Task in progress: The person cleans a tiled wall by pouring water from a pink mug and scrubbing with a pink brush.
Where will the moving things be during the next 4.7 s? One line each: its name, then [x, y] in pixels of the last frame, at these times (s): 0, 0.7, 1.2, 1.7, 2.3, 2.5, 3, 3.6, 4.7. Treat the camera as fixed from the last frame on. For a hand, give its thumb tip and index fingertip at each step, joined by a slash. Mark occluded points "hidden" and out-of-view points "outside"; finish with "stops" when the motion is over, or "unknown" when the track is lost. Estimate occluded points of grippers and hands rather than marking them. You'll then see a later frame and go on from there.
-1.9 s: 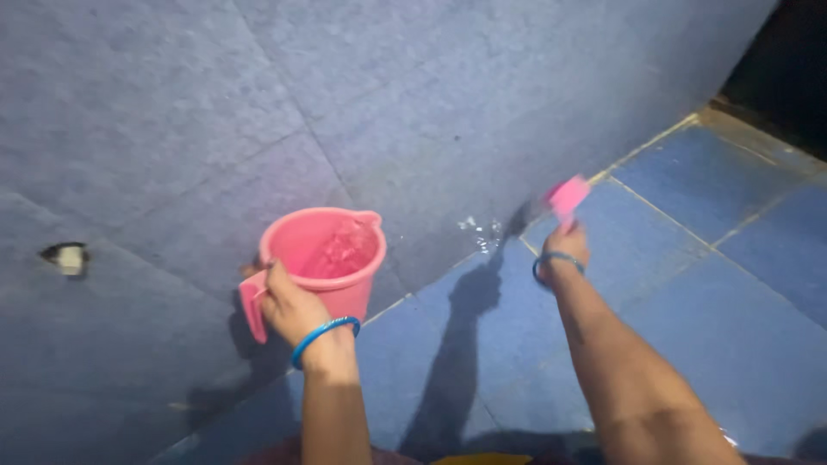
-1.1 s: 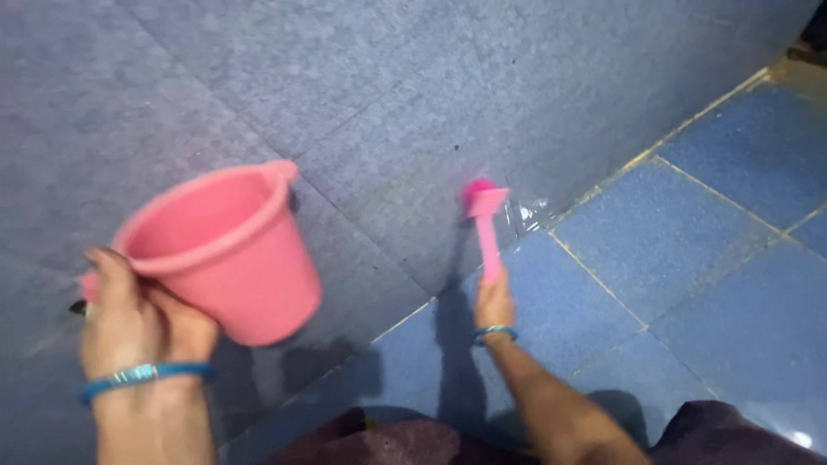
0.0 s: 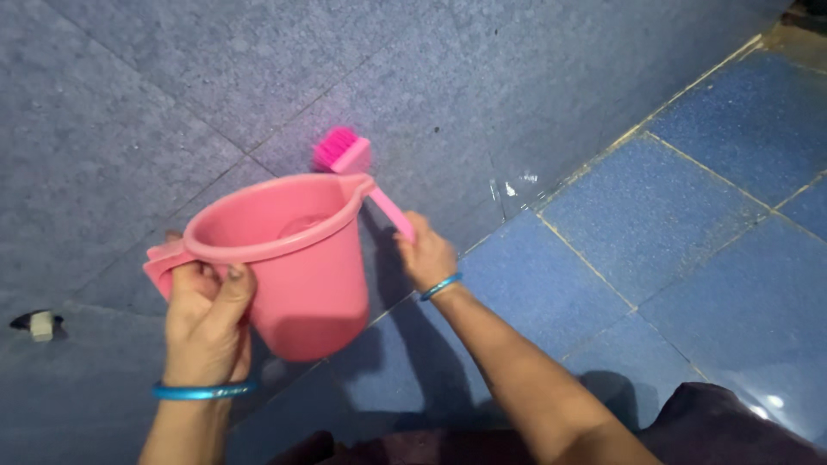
pink plastic mug: [291, 265] [161, 199] [189, 273] [220, 266] [245, 260] [235, 270] [253, 288] [243, 290] [236, 299]
pink scrubbing brush: [370, 186] [398, 224] [356, 206] [431, 273] [501, 193] [469, 225] [451, 170] [472, 86] [517, 153]
left hand: [247, 263]/[232, 216] outside/[103, 113] [121, 278]/[88, 238] [173, 283]/[130, 228] [187, 269]/[179, 221] [179, 277]/[172, 233] [217, 262]/[199, 234] [215, 274]/[187, 242] [209, 280]/[175, 248]
right hand: [409, 231]/[417, 214] [421, 263]/[428, 250] [404, 240]/[413, 229] [429, 262]/[417, 266] [467, 218]/[454, 221] [444, 245]/[431, 251] [431, 231]/[436, 229] [460, 162]/[470, 153] [495, 199]/[503, 203]

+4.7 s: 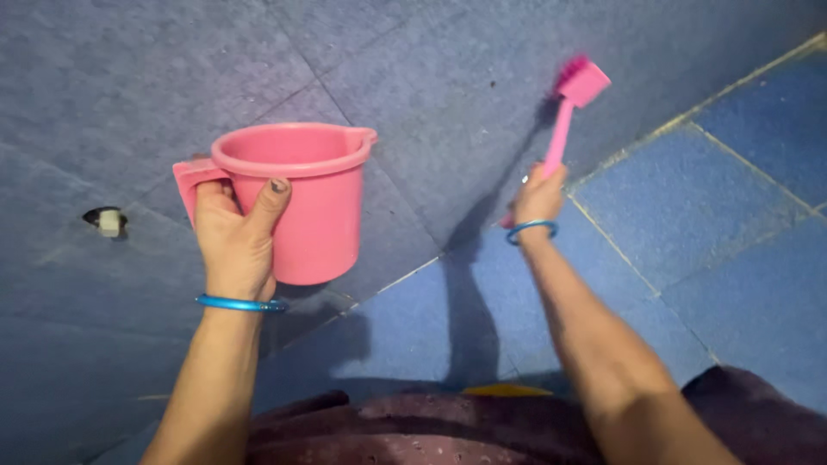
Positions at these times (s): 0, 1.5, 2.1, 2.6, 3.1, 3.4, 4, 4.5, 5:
pink plastic mug: [302, 201] [290, 202] [318, 191] [311, 192] [312, 190] [328, 173] [304, 195] [304, 200] [268, 206]
pink scrubbing brush: [565, 120] [448, 243] [451, 257] [435, 264] [516, 218] [503, 230] [447, 260] [458, 216] [467, 158]
left hand: [285, 175]/[252, 145] [276, 194]/[238, 152] [307, 188]/[273, 146] [301, 185]/[266, 142] [292, 181]/[269, 143] [308, 167]/[285, 128] [278, 179]/[260, 147] [272, 181]/[257, 151] [236, 180]/[217, 159]
right hand: [536, 164]/[542, 170] [437, 252]/[427, 257] [458, 249]/[435, 261] [428, 268]/[419, 271] [499, 230]/[486, 236] [502, 224]/[471, 236] [473, 251]/[444, 263] [454, 251]/[462, 253] [464, 215]/[464, 217]

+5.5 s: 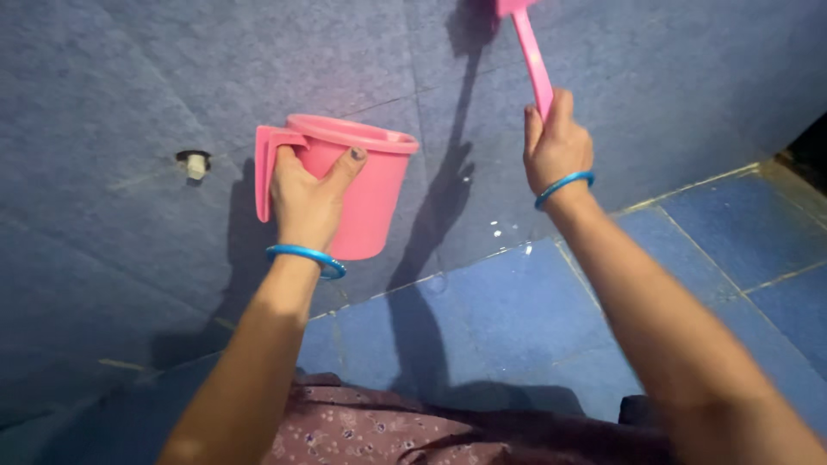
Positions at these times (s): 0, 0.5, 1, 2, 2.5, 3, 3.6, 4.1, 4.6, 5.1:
pink plastic mug: [354, 185] [358, 190] [353, 185] [367, 188] [370, 181] [372, 197] [395, 200] [377, 193] [410, 192] [437, 175]
pink scrubbing brush: [529, 45] [516, 3] [608, 21] [597, 172] [553, 200] [558, 177] [563, 138] [607, 122] [582, 58] [507, 71]
left hand: [362, 149]/[321, 137] [362, 153]/[324, 138] [353, 143]/[321, 129] [367, 150]/[334, 133] [369, 149]/[337, 127] [378, 172]/[344, 152] [384, 143]/[368, 136] [366, 145]/[348, 130] [401, 155]/[381, 133] [438, 142]/[414, 121]
right hand: [549, 110]/[566, 108] [522, 78]/[531, 73] [575, 89]/[581, 90] [570, 192]/[576, 203] [530, 209]/[527, 218] [531, 186]/[527, 195] [530, 180]/[539, 182] [553, 166]/[561, 172] [553, 111]/[565, 108] [504, 150]/[517, 140]

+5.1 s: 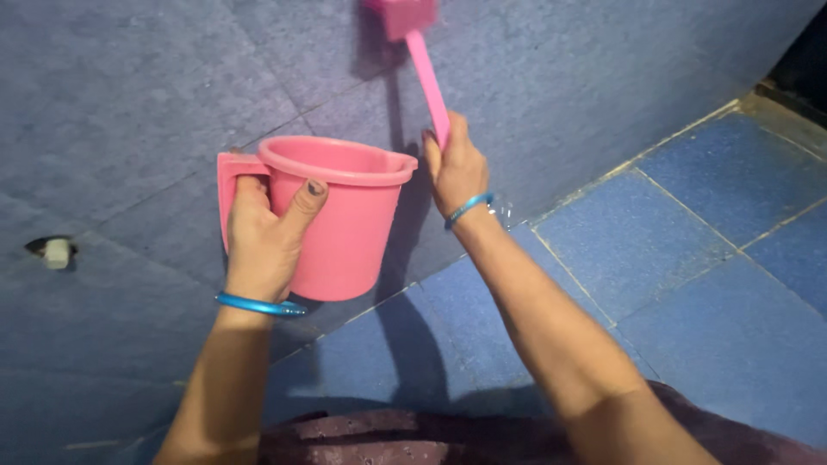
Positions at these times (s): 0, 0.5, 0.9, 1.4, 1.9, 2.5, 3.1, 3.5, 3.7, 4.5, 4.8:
pink plastic mug: [336, 217] [287, 246] [268, 258] [262, 261] [271, 268] [272, 269] [263, 274] [254, 249] [258, 241] [294, 223] [293, 223]
pink scrubbing brush: [421, 62] [402, 178] [418, 225] [425, 231] [400, 229] [415, 237] [453, 193] [415, 193] [530, 191] [500, 128] [482, 249]
left hand: [320, 182]/[297, 156] [267, 208]/[248, 185] [260, 222]/[240, 202] [248, 221]/[231, 202] [268, 230]/[229, 215] [265, 235]/[234, 218] [273, 242]/[223, 226] [290, 223]/[205, 193] [321, 229]/[197, 173] [293, 196]/[249, 172] [288, 195]/[246, 169]
right hand: [438, 152]/[452, 137] [442, 215]/[447, 201] [462, 240]/[464, 228] [466, 237]/[470, 227] [425, 246]/[437, 229] [442, 248]/[456, 237] [465, 228]/[481, 226] [442, 229]/[455, 224] [503, 202]/[502, 213] [468, 177]/[467, 182] [510, 227]/[498, 237]

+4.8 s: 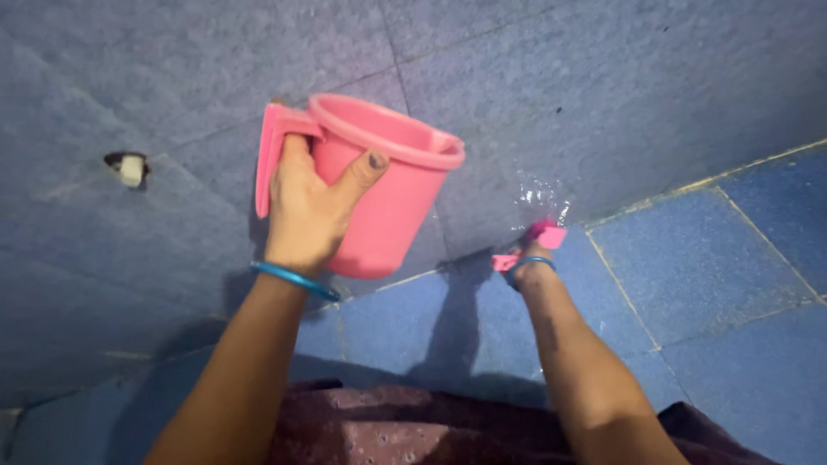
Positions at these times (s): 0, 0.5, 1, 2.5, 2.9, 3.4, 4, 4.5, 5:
pink plastic mug: [377, 185] [387, 185] [378, 178] [148, 234] [220, 226] [467, 75] [475, 121] [415, 175] [638, 163]
pink scrubbing brush: [534, 245] [719, 118] [754, 33] [400, 211] [430, 147] [512, 145] [596, 142] [623, 159] [682, 152]
left hand: [383, 155]/[337, 119] [392, 172]/[313, 105] [385, 167]/[313, 99] [239, 206]/[36, 153] [304, 177]/[187, 110] [589, 51]/outside [565, 152]/outside [487, 196]/[408, 72] [711, 169]/[636, 57]
right hand: [569, 228]/[553, 236] [662, 151]/[647, 156] [709, 70]/[700, 67] [446, 224]/[454, 215] [451, 211]/[457, 196] [502, 202]/[523, 187] [545, 177]/[546, 183] [577, 162]/[577, 174] [645, 201]/[668, 199]

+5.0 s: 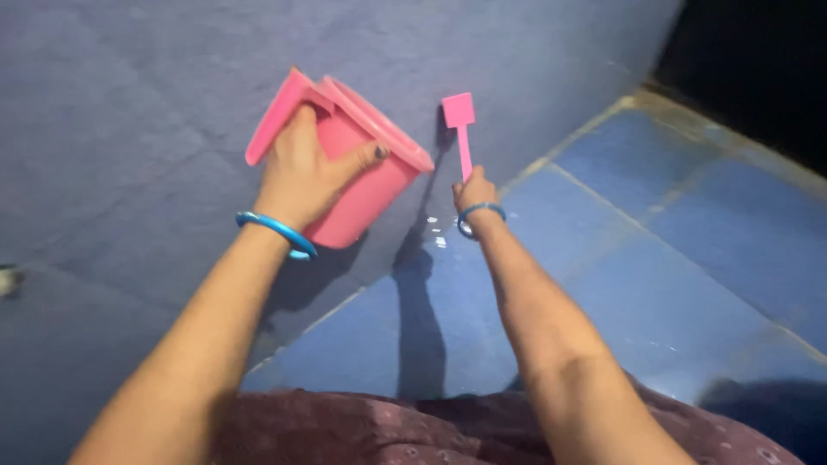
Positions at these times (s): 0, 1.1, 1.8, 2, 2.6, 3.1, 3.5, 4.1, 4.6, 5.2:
pink plastic mug: [351, 161] outside outside outside outside [443, 228] [361, 349] [352, 362] [344, 368] [333, 333]
pink scrubbing brush: [463, 139] outside outside outside [702, 185] [509, 244] [419, 272] [387, 289] [397, 310] [343, 280]
left hand: [385, 153]/[323, 97] outside outside outside outside [418, 241]/[414, 221] [345, 360]/[331, 354] [365, 393]/[339, 389] [369, 394]/[305, 375] [348, 363]/[284, 333]
right hand: [454, 183]/[471, 175] [755, 211]/[776, 207] outside outside [677, 235]/[684, 228] [505, 273]/[509, 267] [419, 296]/[424, 296] [389, 311]/[399, 309] [404, 333]/[414, 321] [365, 309]/[368, 297]

